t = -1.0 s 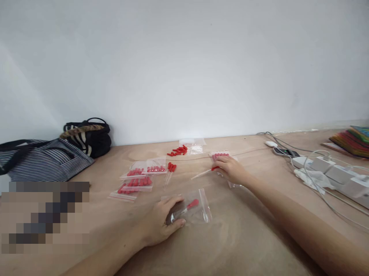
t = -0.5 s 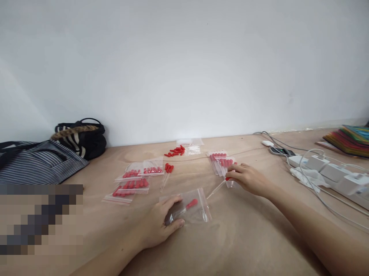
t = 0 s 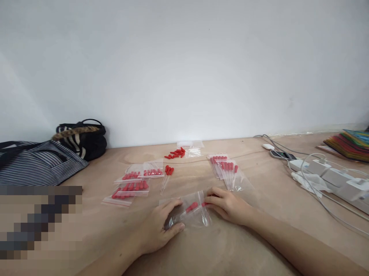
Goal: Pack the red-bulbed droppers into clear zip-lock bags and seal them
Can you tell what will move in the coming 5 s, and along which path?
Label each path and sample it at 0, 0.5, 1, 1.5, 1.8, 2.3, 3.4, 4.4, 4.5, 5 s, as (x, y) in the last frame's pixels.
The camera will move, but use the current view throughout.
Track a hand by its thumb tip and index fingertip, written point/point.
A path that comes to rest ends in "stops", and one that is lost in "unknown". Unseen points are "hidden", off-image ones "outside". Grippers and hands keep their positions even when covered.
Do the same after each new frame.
clear zip-lock bag: (188, 212) (187, 211) (186, 215) (183, 219) (184, 219) (187, 216) (191, 204) stops
red-bulbed dropper: (194, 210) (186, 215) (189, 206) stops
red-bulbed dropper: (166, 175) (166, 175) (166, 175) (164, 178) (164, 183) (186, 183) (190, 182) stops
red-bulbed dropper: (168, 176) (168, 176) (168, 176) (166, 180) (165, 185) (188, 186) (220, 192) (216, 197) (215, 198) (214, 200)
red-bulbed dropper: (170, 177) (170, 177) (170, 177) (168, 181) (167, 184) (189, 183) (220, 188) (217, 193) (217, 193) (222, 185)
left hand: (180, 225)/(183, 203) (179, 225)/(183, 204) (175, 229)/(179, 206) (174, 234)/(178, 209) (173, 234)/(178, 208) (178, 228)/(183, 206) (184, 215)/(188, 198) stops
right hand: (210, 205)/(201, 205) (197, 213)/(196, 212) (192, 175)/(185, 174) (171, 176)/(161, 170) (172, 185)/(168, 177) (197, 187)/(193, 182) (226, 193)/(223, 189) (221, 204)/(217, 196) (220, 201)/(218, 197) (233, 179)/(232, 182)

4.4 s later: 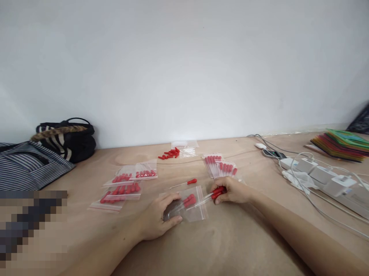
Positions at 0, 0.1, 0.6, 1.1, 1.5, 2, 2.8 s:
red-bulbed dropper: (210, 198) (210, 198) (209, 201) (200, 204) (200, 205) (192, 210) (187, 214)
red-bulbed dropper: (211, 194) (211, 194) (216, 186) (202, 201) (201, 202) (191, 207) (185, 210)
right hand: (215, 204)/(212, 196) (214, 201)/(213, 197) (227, 179)/(227, 182) (210, 197)/(206, 201) (211, 204)/(210, 199) (204, 207)/(204, 202) (199, 211)/(198, 211)

